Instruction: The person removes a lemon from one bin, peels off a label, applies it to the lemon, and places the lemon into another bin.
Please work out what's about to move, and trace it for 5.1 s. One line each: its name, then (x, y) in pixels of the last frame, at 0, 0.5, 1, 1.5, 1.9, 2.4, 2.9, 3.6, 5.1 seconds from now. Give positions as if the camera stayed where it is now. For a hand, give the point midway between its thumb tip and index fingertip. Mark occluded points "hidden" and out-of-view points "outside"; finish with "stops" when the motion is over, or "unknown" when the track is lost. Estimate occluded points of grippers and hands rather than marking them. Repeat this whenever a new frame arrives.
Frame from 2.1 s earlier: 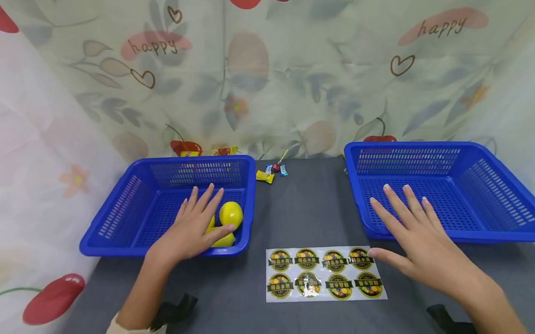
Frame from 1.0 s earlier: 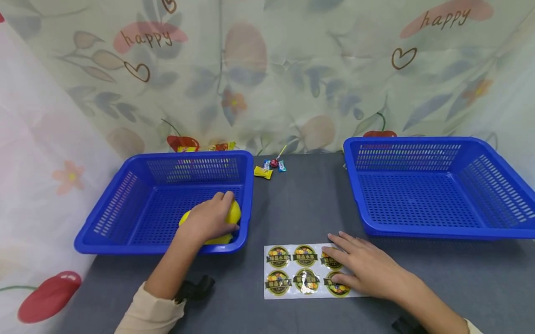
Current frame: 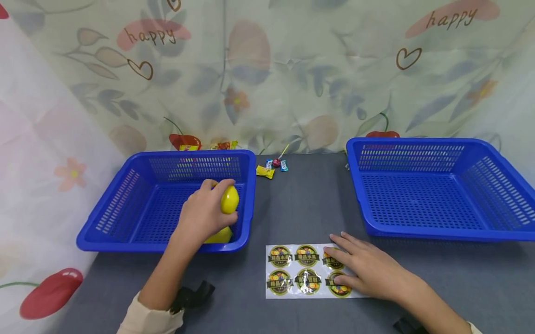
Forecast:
yellow lemon: (227, 199) (251, 193) (290, 210) (297, 216) (304, 218) stops
left hand: (238, 196) (262, 191) (299, 209) (306, 215) (311, 217) (311, 216) (313, 216) (296, 233) (287, 247)

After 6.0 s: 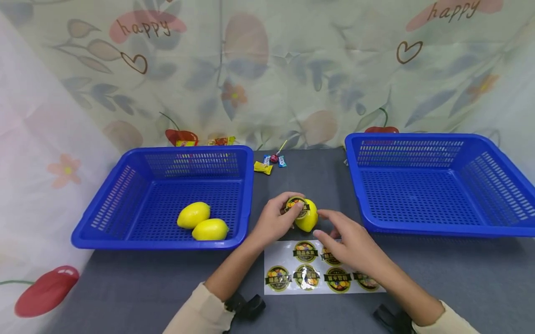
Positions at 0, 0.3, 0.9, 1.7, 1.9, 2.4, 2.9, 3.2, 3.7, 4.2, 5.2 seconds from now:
round black and gold sticker: (295, 207) (296, 207) (296, 207) (297, 206) (298, 207) (305, 208) (306, 209) (307, 210) (309, 209) (308, 207) (314, 212)
right hand: (313, 221) (311, 203) (306, 198) (304, 199) (305, 200) (309, 199) (307, 199) (306, 200) (308, 200) (310, 200) (313, 196)

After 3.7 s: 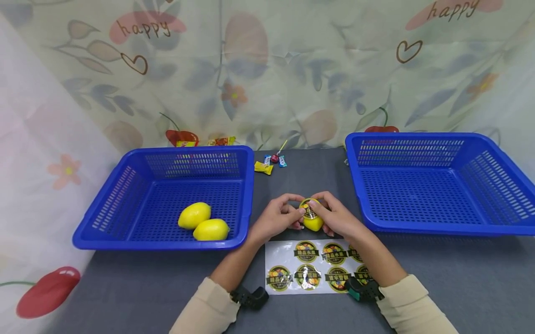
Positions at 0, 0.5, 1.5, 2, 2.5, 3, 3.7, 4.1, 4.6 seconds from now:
yellow lemon: (312, 215) (312, 214) (313, 216) (315, 215) (313, 216) (314, 203) (314, 205) (312, 207) (309, 207)
round black and gold sticker: (309, 209) (308, 207) (314, 212) (316, 210) (313, 209) (316, 196) (314, 198) (310, 200) (307, 202)
right hand: (309, 200) (310, 199) (313, 196) (308, 212) (306, 210) (309, 194) (308, 201) stops

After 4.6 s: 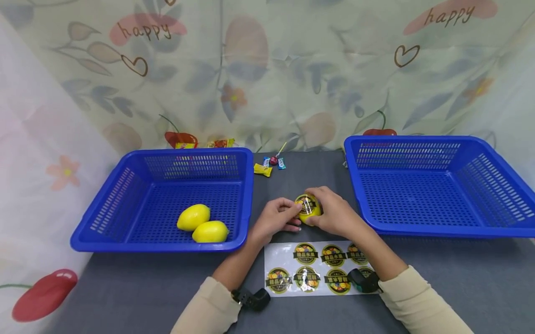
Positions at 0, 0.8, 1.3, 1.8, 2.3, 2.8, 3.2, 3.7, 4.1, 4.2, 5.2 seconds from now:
yellow lemon: (308, 209) (311, 204) (344, 160) (374, 165) (366, 175) (369, 175) (374, 176) stops
yellow lemon: (210, 232) (210, 232) (210, 232) (210, 232) (210, 232) (210, 232) (210, 232) (210, 232) (213, 231) (214, 229) (220, 219)
round black and gold sticker: (306, 204) (309, 198) (346, 153) (372, 159) (365, 167) (373, 169) (381, 173) (371, 173) stops
left hand: (299, 205) (300, 207) (299, 210) (299, 211) (299, 212) (317, 221) (261, 201) (221, 225) (227, 229) (229, 227) (234, 211)
right hand: (303, 203) (308, 195) (342, 154) (371, 162) (362, 170) (366, 164) (376, 168) (374, 164) (358, 191) (351, 208) (338, 266)

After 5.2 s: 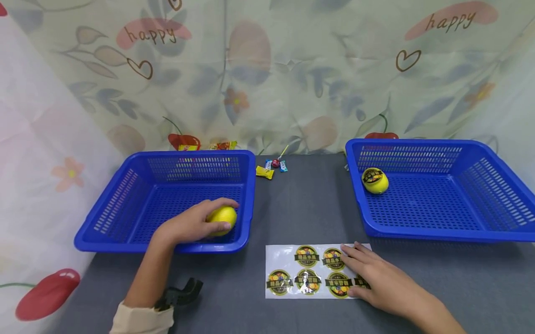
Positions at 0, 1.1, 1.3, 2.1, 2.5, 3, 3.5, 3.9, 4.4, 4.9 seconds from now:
yellow lemon: (222, 221) (258, 199) (273, 202) (305, 213) (316, 216) (311, 213) (306, 211) stops
left hand: (235, 212) (264, 199) (280, 202) (308, 209) (314, 210) (316, 207) (305, 209) (302, 251) stops

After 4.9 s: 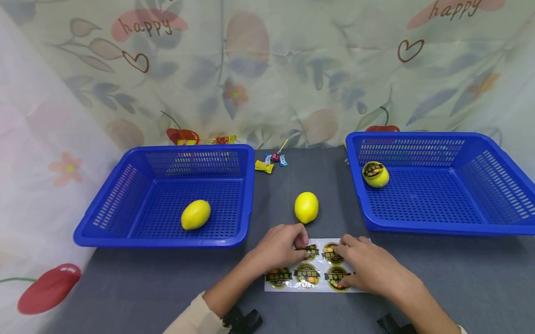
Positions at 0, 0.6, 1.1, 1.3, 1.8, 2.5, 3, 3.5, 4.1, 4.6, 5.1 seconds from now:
round black and gold sticker: (308, 250) (303, 228) (305, 200) (305, 198) (302, 200) (302, 201) (303, 202) (304, 202) (306, 201) stops
left hand: (305, 246) (303, 216) (302, 189) (302, 186) (299, 188) (299, 190) (298, 191) (297, 199) (299, 202) stops
right hand: (334, 268) (334, 260) (315, 210) (314, 196) (308, 192) (304, 193) (305, 194) (306, 194) (310, 194) stops

